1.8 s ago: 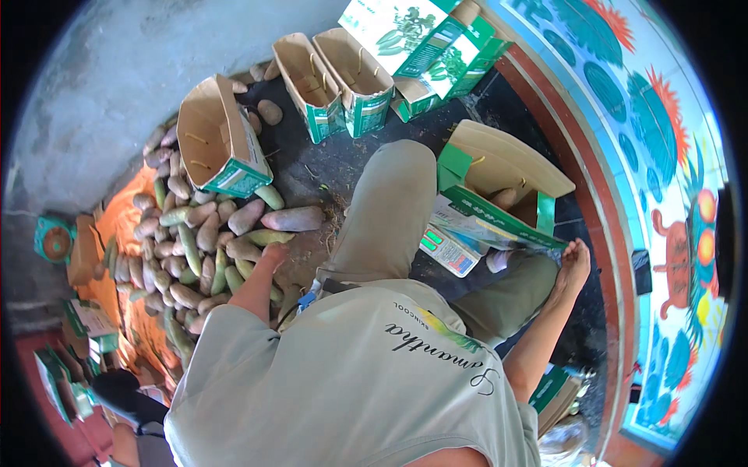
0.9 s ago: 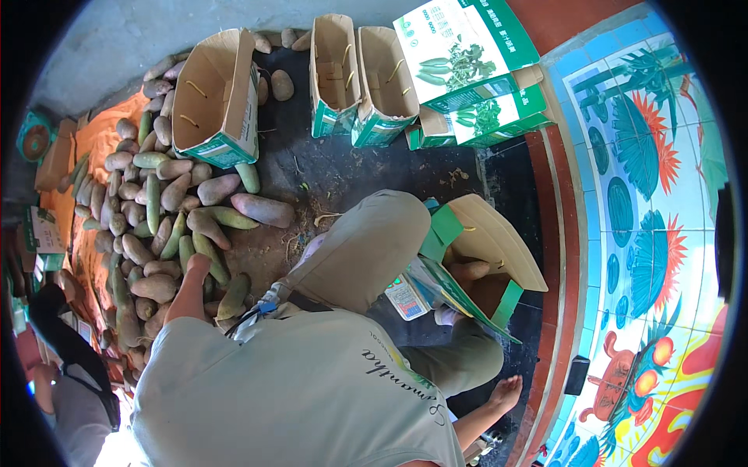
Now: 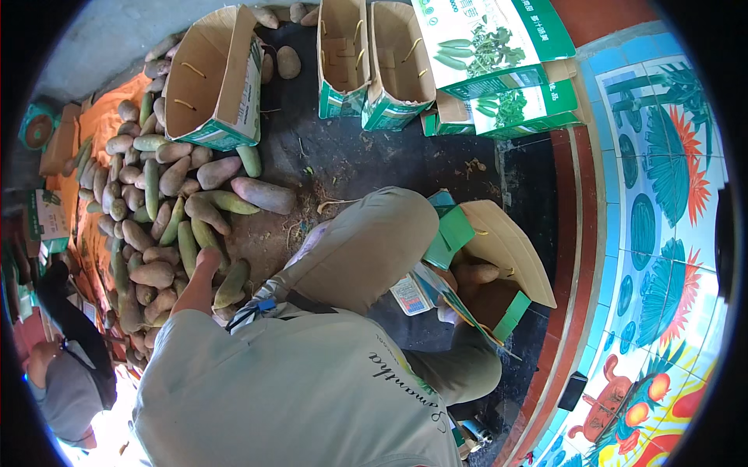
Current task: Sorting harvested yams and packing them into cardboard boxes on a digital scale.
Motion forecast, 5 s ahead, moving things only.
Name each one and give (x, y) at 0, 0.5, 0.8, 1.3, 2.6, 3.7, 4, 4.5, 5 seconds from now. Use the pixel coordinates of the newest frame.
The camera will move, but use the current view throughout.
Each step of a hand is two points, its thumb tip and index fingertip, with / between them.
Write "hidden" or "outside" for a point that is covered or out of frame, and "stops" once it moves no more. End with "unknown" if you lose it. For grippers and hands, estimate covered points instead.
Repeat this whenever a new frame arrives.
large purple yam: (264, 195) (264, 195) (264, 195) (264, 195) (264, 195) (260, 191) (259, 193) (295, 174) (283, 183)
left hand: (218, 255)/(217, 258) (242, 254)/(240, 254) (271, 242)/(270, 243) (319, 241)/(316, 239) (348, 247)/(346, 210) (281, 210)/(293, 191) (279, 214)/(293, 195) (300, 189)/(288, 159) (265, 188)/(248, 191)
right hand: (469, 410)/(466, 409) (470, 413)/(466, 411) (471, 411)/(466, 408) (474, 405)/(468, 401) (480, 383)/(469, 380) (479, 409)/(474, 404) (476, 407)/(477, 404) (479, 404)/(473, 395) (477, 394)/(473, 391)

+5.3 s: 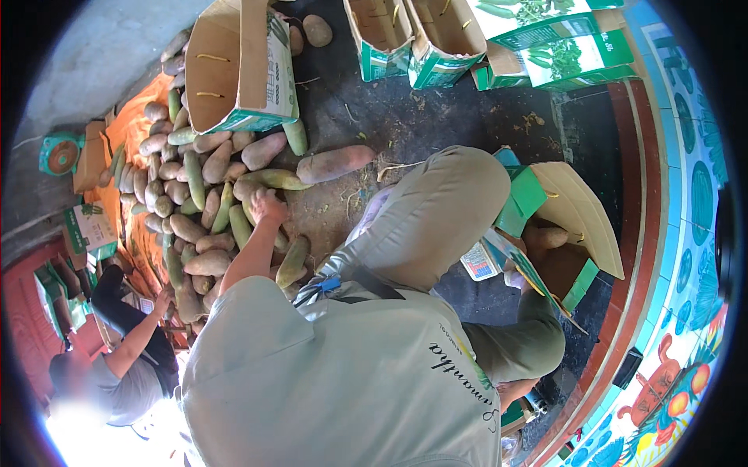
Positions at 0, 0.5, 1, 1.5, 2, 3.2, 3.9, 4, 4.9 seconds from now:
long brown yam: (250, 191) (265, 197) (263, 201) (268, 207) (432, 119) (545, 244) stops
left hand: (287, 204)/(276, 189) (264, 193)/(245, 172) (254, 206)/(248, 189) (269, 213)/(255, 210) (400, 138)/(382, 106) (280, 211)/(273, 202) (269, 250)/(256, 231) (264, 248)/(247, 227) (305, 261)/(289, 249)
right hand: (537, 364)/(543, 364) (539, 367)/(540, 365) (540, 368)/(537, 365) (550, 369)/(549, 359) (558, 357)/(562, 354) (565, 355)/(569, 351) (568, 350)/(574, 346) unknown

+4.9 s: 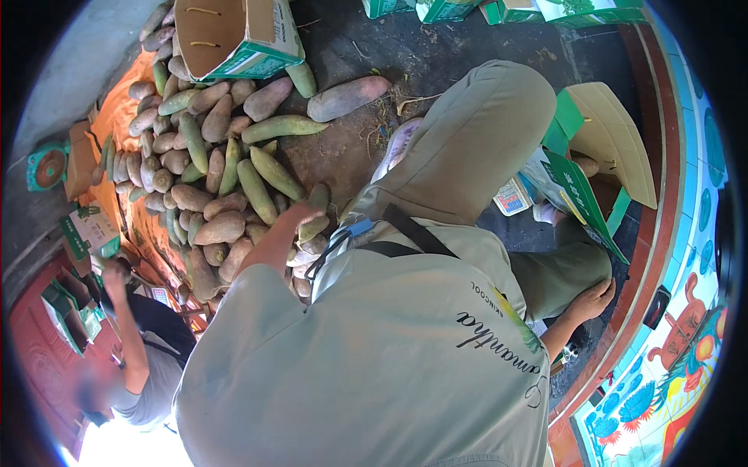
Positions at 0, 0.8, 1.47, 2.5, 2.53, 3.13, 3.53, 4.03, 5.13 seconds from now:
thick green yam: (314, 211) (350, 60) (567, 160) stops
left hand: (325, 212)/(305, 202) (352, 94)/(344, 75) (602, 149)/(615, 129) (313, 139)/(311, 139) (314, 138)/(313, 138) (328, 136)/(327, 141) (330, 138)/(329, 144) (336, 138)/(335, 140) (343, 140)/(341, 138)
right hand: (612, 281)/(616, 278) (605, 282)/(610, 280) (601, 288)/(607, 284) (604, 279)/(610, 277) (604, 279)/(610, 277) (604, 282)/(610, 279) (605, 282)/(610, 279) (601, 284)/(609, 281) (487, 275)/(473, 242)

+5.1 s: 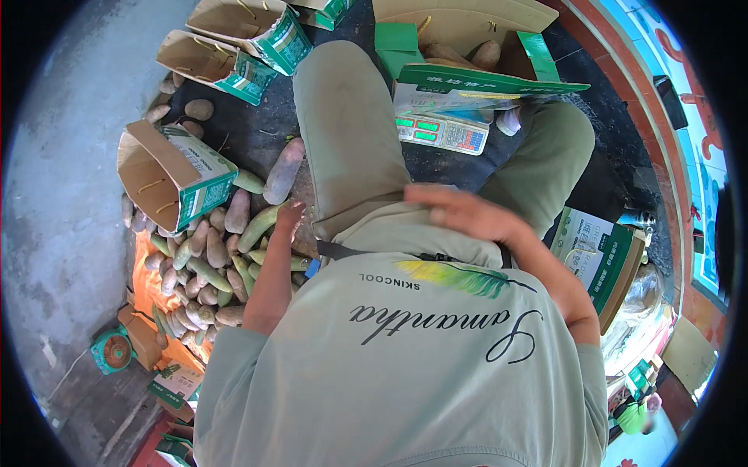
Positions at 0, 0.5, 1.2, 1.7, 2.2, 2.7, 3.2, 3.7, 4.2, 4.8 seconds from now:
green cardboard box with open flaps: (470, 56) (470, 56) (470, 56) (470, 56) (470, 56) (464, 42) (448, 46) (478, 54) (542, 203) (539, 259)
left hand: (307, 206)/(307, 205) (310, 203)/(310, 203) (322, 197)/(322, 195) (311, 191)/(311, 190) (249, 115)/(250, 111) (362, 32)/(364, 11) (427, 55)/(418, 42) (459, 65)/(460, 59) (555, 180)/(554, 179) (505, 78)/(507, 71)
right hand: (435, 222)/(412, 206) (434, 222)/(415, 214) (411, 230)/(396, 208) (406, 229)/(392, 204) (406, 197)/(395, 166) (487, 5)/outside (483, 10)/(481, 10) (557, 67)/(559, 67) (609, 241)/(609, 243) (606, 278)/(613, 284)

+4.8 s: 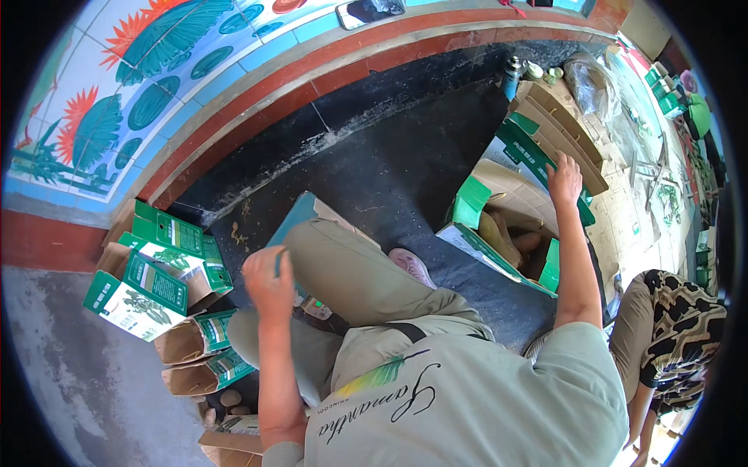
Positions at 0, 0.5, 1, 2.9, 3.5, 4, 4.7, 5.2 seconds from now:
green cardboard box with open flaps: (543, 158) (512, 152) (349, 153) (240, 268) (250, 261) (254, 255) (257, 257) (247, 260)
left hand: (287, 257)/(282, 252) (246, 320)/(239, 316) (247, 325)/(239, 324) (342, 391)/(337, 390) (348, 385)/(333, 386) (335, 383)/(317, 390) (362, 365)/(357, 364) (364, 379)/(358, 379)
right hand: (551, 167)/(561, 159) (539, 159)/(542, 154) (388, 138)/(384, 136) (263, 245)/(245, 230) (257, 231)/(254, 212) (258, 225)/(257, 208) (257, 228)/(257, 211) (267, 238)/(247, 227)

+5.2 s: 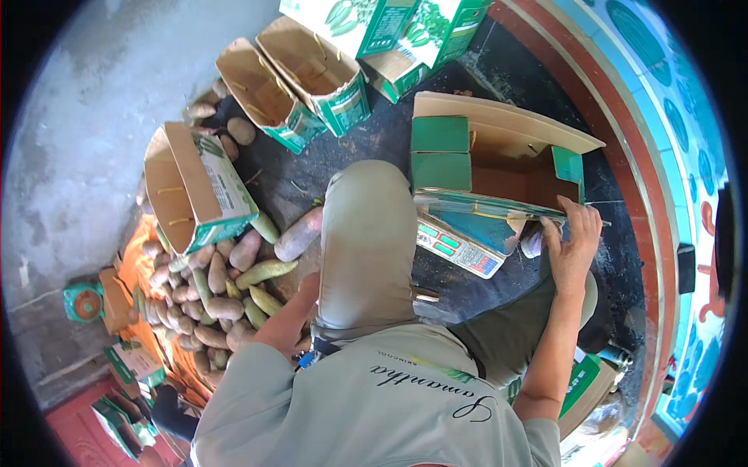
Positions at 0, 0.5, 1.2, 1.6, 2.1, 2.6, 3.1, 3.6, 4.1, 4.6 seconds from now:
green cardboard box with open flaps: (500, 166) (511, 173) (527, 182) (532, 185) (524, 181) (507, 172) stops
plump tan yam: hidden (276, 185) (507, 172) (505, 182) hidden hidden hidden hidden hidden hidden
left hand: (328, 275)/(324, 266) (279, 199)/(255, 182) (497, 166)/(483, 136) (504, 176)/(495, 159) (454, 182)/(452, 172) (280, 232)/(281, 232) (305, 268)/(303, 261) (318, 240)/(312, 220) (334, 229)/(339, 207) (341, 227)/(342, 218)
right hand: (552, 218)/(568, 198) (552, 223)/(563, 225) (552, 225)/(563, 224) (552, 224)/(563, 222) (555, 226)/(565, 224) (562, 219)/(572, 215) (564, 221)/(575, 218) (564, 224)/(576, 220) (559, 228)/(574, 225) (559, 231)/(573, 225)

